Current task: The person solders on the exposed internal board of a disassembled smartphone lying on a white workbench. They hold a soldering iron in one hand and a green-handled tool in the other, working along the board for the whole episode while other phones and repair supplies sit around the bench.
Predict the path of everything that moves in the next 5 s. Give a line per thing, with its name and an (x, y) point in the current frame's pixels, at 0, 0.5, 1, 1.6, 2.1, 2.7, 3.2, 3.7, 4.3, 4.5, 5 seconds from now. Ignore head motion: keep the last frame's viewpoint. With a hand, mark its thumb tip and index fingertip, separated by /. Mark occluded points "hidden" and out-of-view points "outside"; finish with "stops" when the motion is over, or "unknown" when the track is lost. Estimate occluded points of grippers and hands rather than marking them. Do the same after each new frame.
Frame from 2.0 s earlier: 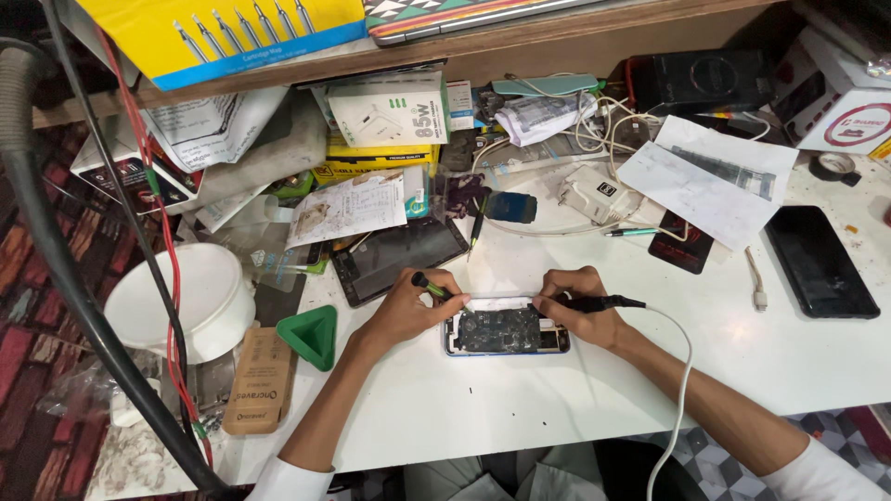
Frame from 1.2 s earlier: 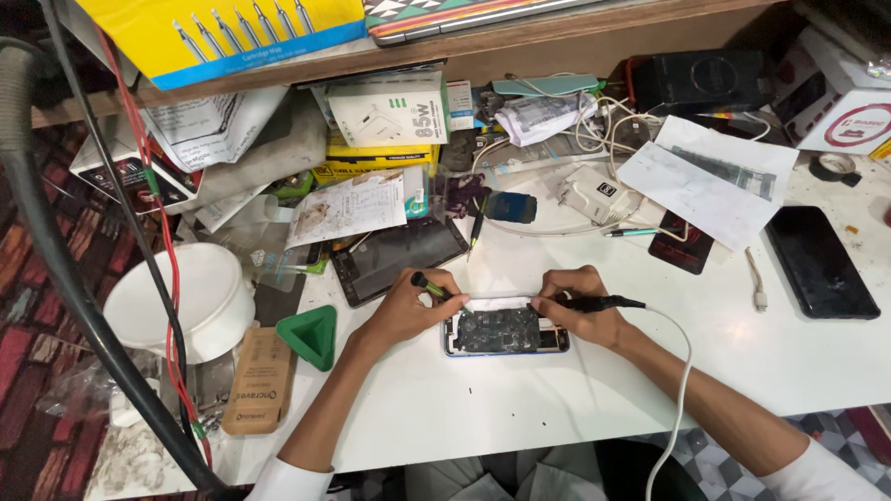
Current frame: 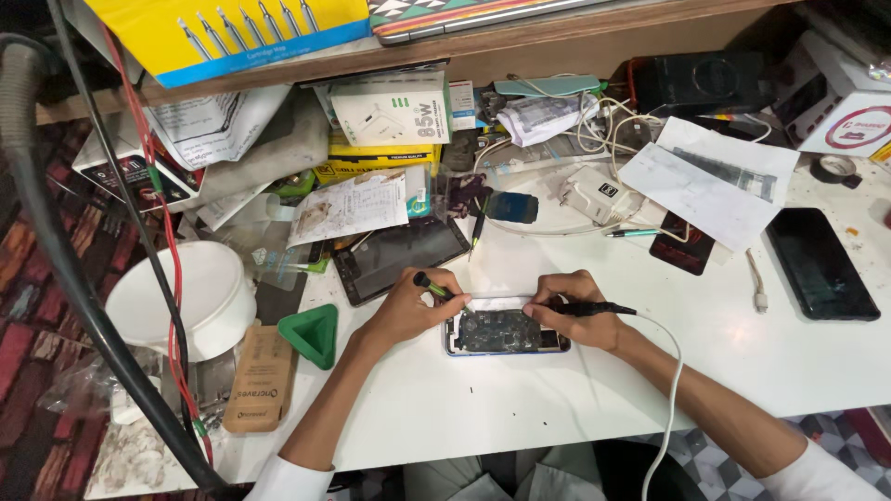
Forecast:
black soldering iron with white cord: (585, 308) (574, 304) (569, 289) (570, 291) (572, 286) stops
right hand: (531, 310)/(541, 317) (525, 313)/(533, 306) (529, 305)/(526, 296) (529, 304)/(531, 305) stops

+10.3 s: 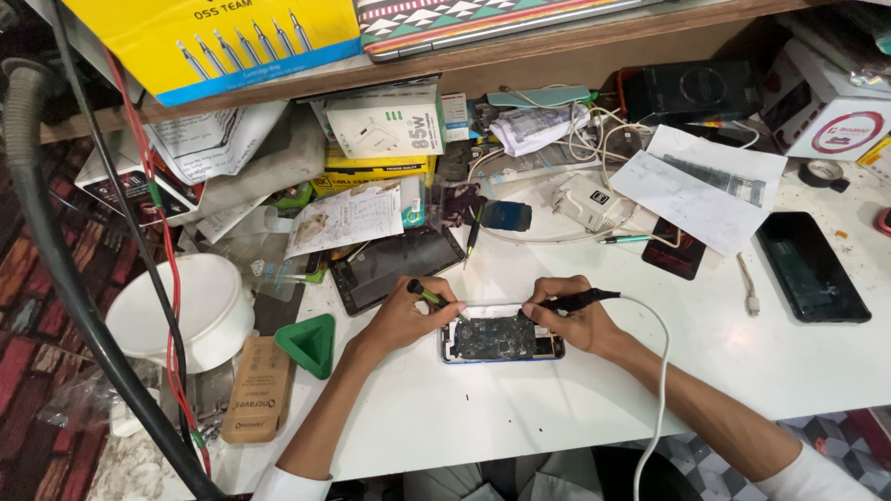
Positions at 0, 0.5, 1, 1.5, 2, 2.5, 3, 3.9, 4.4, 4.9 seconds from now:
black soldering iron with white cord: (569, 301) (570, 300) (568, 301) (568, 302) (569, 300) (572, 301) (570, 300) (569, 296) (568, 296) (578, 319)

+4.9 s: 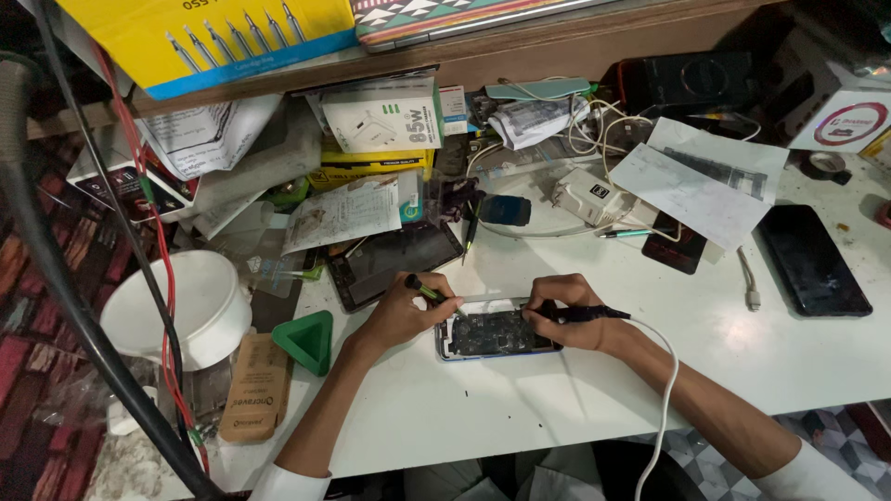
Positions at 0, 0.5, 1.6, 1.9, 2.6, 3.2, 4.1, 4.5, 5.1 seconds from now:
black soldering iron with white cord: (578, 313) (582, 295) (585, 299) (585, 297) (585, 300) stops

